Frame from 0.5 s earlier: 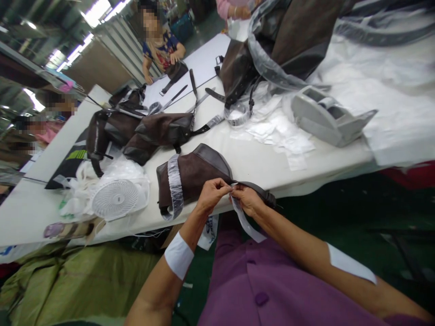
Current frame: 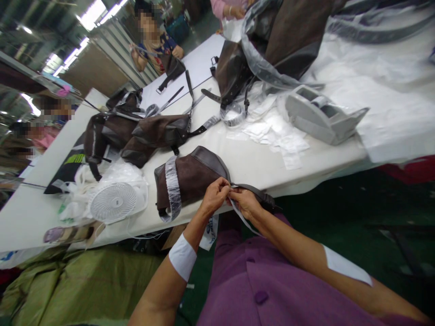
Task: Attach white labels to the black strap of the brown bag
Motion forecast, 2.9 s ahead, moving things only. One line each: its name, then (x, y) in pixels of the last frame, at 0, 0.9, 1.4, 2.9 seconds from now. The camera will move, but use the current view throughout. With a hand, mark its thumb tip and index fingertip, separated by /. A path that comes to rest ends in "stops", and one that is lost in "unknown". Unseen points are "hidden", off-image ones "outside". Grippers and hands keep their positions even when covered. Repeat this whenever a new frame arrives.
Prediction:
white label strip: (240, 215) (227, 227) (226, 221) (225, 231)
black strap of the brown bag: (254, 191) (247, 189) (245, 193) (234, 199)
left hand: (228, 189)/(229, 189) (227, 196)/(226, 196) (227, 196)/(224, 198) (224, 204)/(222, 196)

